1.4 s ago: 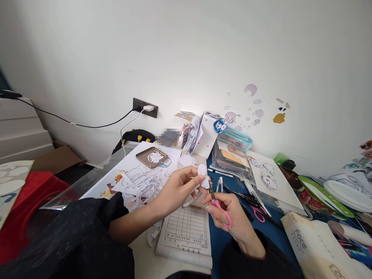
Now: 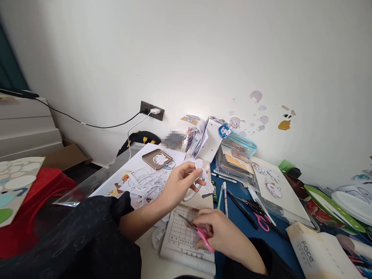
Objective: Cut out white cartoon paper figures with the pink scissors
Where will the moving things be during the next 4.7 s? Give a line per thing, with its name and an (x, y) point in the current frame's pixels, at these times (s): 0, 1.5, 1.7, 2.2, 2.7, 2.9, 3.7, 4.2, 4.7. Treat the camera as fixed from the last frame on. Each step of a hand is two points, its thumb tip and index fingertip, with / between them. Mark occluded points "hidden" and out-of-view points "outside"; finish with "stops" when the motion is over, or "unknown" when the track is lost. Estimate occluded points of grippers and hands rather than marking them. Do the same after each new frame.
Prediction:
pink scissors: (200, 232) (193, 236) stops
small white paper figure: (199, 165) (210, 196) (210, 199) (218, 189) (214, 181) (215, 182) (213, 184) (216, 190) (215, 191)
thin white tape roll: (191, 194) (224, 183) (222, 189) (225, 189) (220, 194) (219, 194) (217, 229) (218, 230) (219, 232)
left hand: (203, 168)/(204, 174) (205, 189)/(215, 194) (207, 194)/(216, 196) (213, 191)/(211, 197) (212, 183)/(212, 188) (212, 183)/(212, 189) (212, 186)/(212, 188) (213, 193)/(214, 195) (212, 193)/(216, 196)
right hand: (192, 255)/(190, 237) (224, 191)/(220, 198) (215, 197)/(216, 197) (220, 191)/(220, 195) (237, 188)/(231, 205) (233, 185)/(226, 190) (220, 195)/(218, 201) (215, 194)/(213, 199) (215, 193)/(213, 199)

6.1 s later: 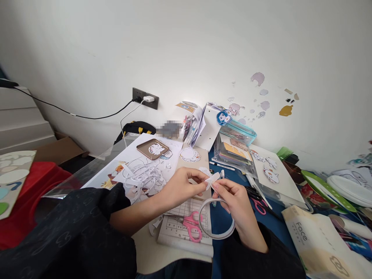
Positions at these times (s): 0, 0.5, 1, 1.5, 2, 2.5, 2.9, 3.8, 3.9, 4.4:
pink scissors: (189, 223) (189, 223) (189, 223) (189, 223) (189, 223) (189, 223) (189, 223) (190, 226) (204, 241) (225, 201)
small white paper figure: (212, 180) (210, 182) (210, 182) (215, 183) (211, 200) (216, 196) (207, 172) (205, 165) (205, 165) (210, 171)
thin white tape roll: (217, 219) (216, 219) (216, 219) (214, 213) (221, 204) (228, 194) (214, 174) (200, 155) (200, 155) (205, 158)
left hand: (210, 185)/(213, 186) (209, 174)/(211, 186) (208, 169)/(208, 185) (210, 176)/(210, 185) (216, 188)/(210, 201) (220, 193)/(218, 198) (210, 170)/(214, 173) (205, 166)/(206, 170) (205, 166)/(205, 171) (208, 170)/(206, 176)
right hand: (212, 181)/(210, 187) (211, 182)/(210, 188) (210, 183)/(209, 190) (215, 187)/(214, 192) (216, 196)/(212, 193) (225, 192)/(246, 177) (220, 188)/(219, 189) (199, 236)/(190, 229) (204, 252)/(202, 232) (212, 197)/(211, 200)

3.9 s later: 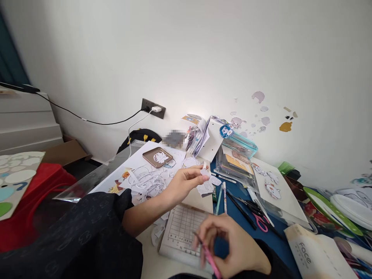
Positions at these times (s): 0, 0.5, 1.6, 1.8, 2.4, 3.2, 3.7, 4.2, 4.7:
pink scissors: (208, 253) (229, 213) (226, 213) (226, 213) (226, 214) (235, 204) (199, 223) (192, 231) (194, 232)
small white paper figure: (210, 176) (214, 182) (215, 187) (215, 187) (215, 187) (214, 184) (208, 175) (205, 178) (212, 193)
thin white tape roll: (205, 166) (210, 169) (210, 172) (210, 172) (210, 172) (212, 168) (206, 162) (203, 163) (213, 180)
left hand: (210, 177)/(209, 182) (213, 181)/(211, 187) (215, 185)/(217, 189) (215, 184)/(217, 189) (215, 186)/(217, 190) (213, 181)/(210, 188) (206, 173)/(205, 181) (209, 179)/(208, 180) (206, 192)/(213, 195)
right hand: (207, 265)/(205, 245) (215, 208)/(214, 212) (212, 210)/(210, 212) (213, 210)/(210, 212) (213, 209)/(210, 213) (225, 201)/(223, 198) (188, 240)/(192, 223) (190, 240)/(192, 228) (217, 195)/(209, 206)

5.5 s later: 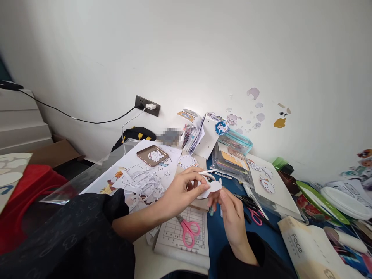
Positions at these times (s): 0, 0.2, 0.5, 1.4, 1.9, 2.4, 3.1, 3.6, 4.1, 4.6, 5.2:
small white paper figure: (211, 188) (218, 201) (223, 216) (218, 187) (214, 189) (202, 177) (200, 168) (211, 189) (214, 183) stops
thin white tape roll: (206, 177) (214, 179) (220, 187) (231, 187) (225, 189) (217, 193) (207, 205) (209, 208) (213, 206) (210, 215) (209, 224)
left hand: (210, 185)/(208, 193) (216, 195)/(214, 201) (222, 213)/(223, 218) (213, 194)/(211, 194) (212, 187)/(212, 190) (203, 169)/(201, 176) (200, 166)/(198, 172) (212, 187)/(211, 189) (209, 185)/(210, 184) (209, 187)/(211, 181) (210, 189)/(213, 181)
right hand: (218, 189)/(208, 197) (216, 190)/(208, 184) (215, 190)/(208, 187) (225, 186)/(227, 185) (218, 189)/(219, 191) (231, 189)/(222, 203) (220, 197)/(216, 200) (215, 193)/(213, 194) (220, 189)/(217, 191) (214, 192)/(213, 196) (214, 188)/(214, 200)

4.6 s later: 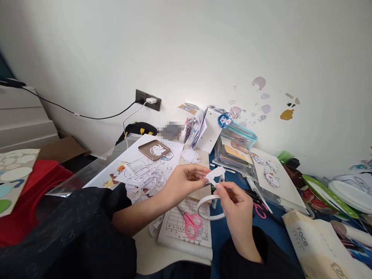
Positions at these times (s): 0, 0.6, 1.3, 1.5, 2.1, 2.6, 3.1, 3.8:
small white paper figure: (215, 174) (215, 175) (216, 175) (216, 175) (215, 175) (214, 177) (206, 208) (217, 209)
thin white tape roll: (212, 208) (211, 217) (211, 216) (212, 216) (210, 217) (210, 216) (218, 194) (228, 198)
left hand: (211, 181)/(212, 174) (212, 182)/(215, 174) (211, 183)/(215, 177) (212, 184)/(215, 177) (213, 180)/(211, 182) (203, 164)/(205, 184) (215, 192)/(209, 206) (217, 204)/(216, 204)
right hand: (216, 185)/(214, 190) (216, 181)/(216, 193) (216, 180)/(216, 193) (216, 181)/(216, 193) (214, 182)/(215, 194) (217, 184)/(215, 194) (215, 202)/(211, 202) (236, 197)/(243, 178)

